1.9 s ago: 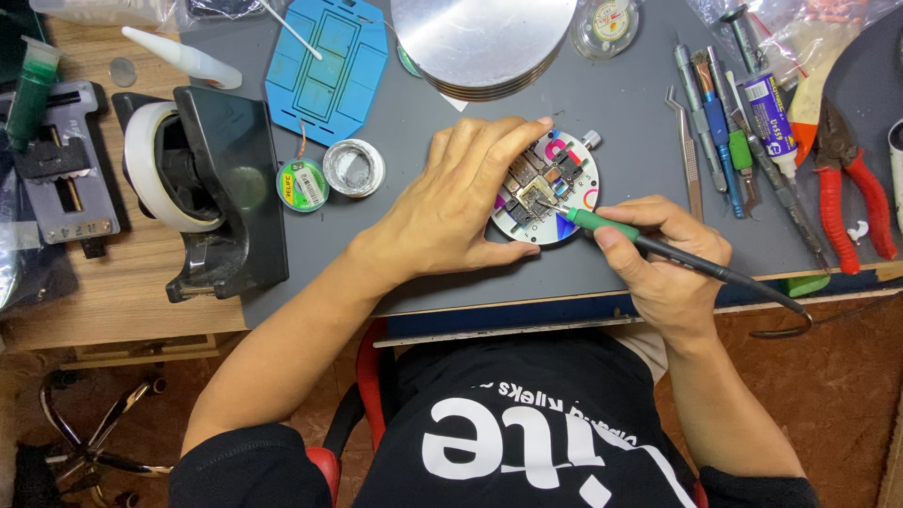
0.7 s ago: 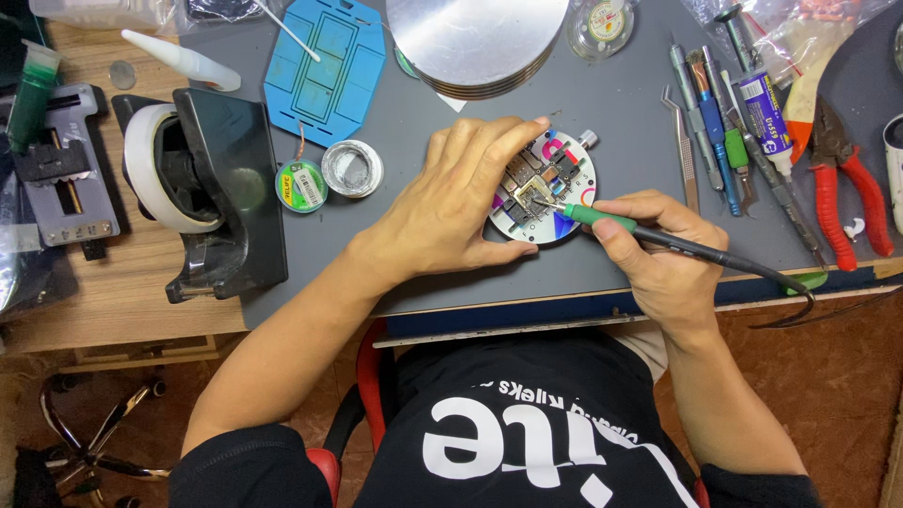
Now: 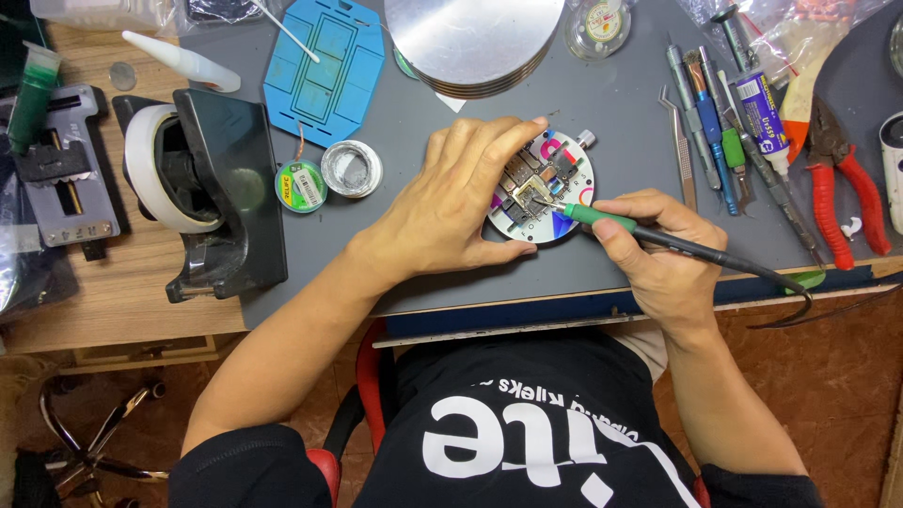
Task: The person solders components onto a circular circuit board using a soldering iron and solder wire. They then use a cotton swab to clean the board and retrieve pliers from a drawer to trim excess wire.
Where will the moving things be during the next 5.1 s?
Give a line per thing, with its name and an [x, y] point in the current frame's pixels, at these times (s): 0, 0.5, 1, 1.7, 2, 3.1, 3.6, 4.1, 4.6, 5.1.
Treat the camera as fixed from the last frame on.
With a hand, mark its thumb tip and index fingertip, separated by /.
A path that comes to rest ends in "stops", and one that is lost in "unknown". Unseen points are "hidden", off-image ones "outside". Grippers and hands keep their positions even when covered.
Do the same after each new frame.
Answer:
left hand: [535, 252]/[539, 126] [533, 252]/[538, 126] [534, 253]/[538, 124] [514, 255]/[543, 136] [543, 256]/[535, 120] stops
right hand: [600, 220]/[603, 206] [615, 232]/[617, 216] [606, 236]/[611, 221] [622, 215]/[622, 190] [616, 217]/[616, 206] [607, 217]/[607, 206] [608, 220]/[608, 208] stops

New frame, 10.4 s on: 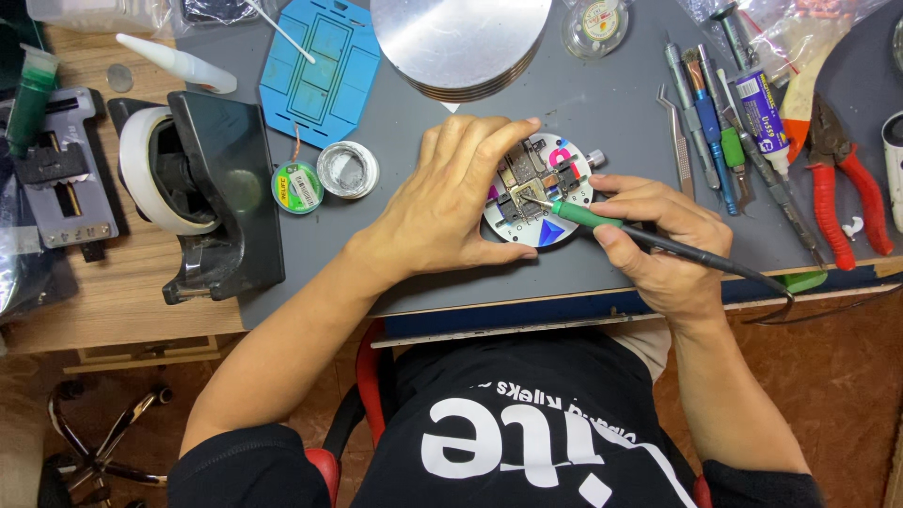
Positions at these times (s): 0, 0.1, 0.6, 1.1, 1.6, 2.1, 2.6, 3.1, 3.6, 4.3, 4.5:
soldering iron with green grip: [639, 236] [639, 235] [642, 235] [661, 274] [628, 309] [639, 293] [629, 295] [631, 292] [629, 293] stops
left hand: [537, 255]/[531, 125] [537, 255]/[531, 125] [536, 256]/[533, 126] [537, 264]/[530, 137] [524, 259]/[541, 148] stops
right hand: [596, 223]/[599, 213] [599, 221]/[602, 211] [601, 222]/[603, 212] [613, 245]/[617, 237] [585, 276]/[592, 256] [590, 260]/[598, 240] [580, 261]/[585, 243] stops

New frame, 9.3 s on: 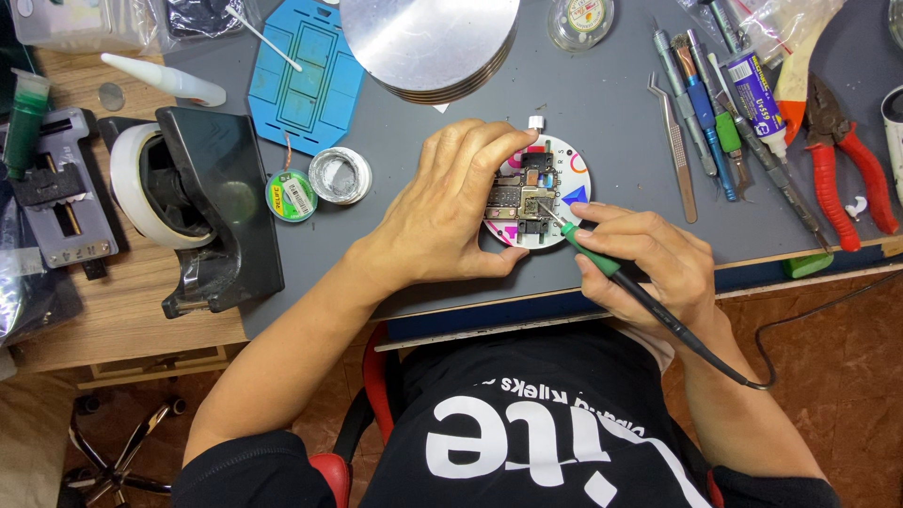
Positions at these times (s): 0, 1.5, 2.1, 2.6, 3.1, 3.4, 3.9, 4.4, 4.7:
soldering iron with green grip: [626, 282] [681, 240] [645, 231] [643, 229] [641, 230] [656, 228] [639, 242] stops
right hand: [577, 253]/[581, 238] [619, 224]/[625, 206] [586, 224]/[589, 203] [585, 224]/[587, 204] [582, 224]/[583, 206] [599, 218]/[602, 202] [582, 232]/[591, 211] stops

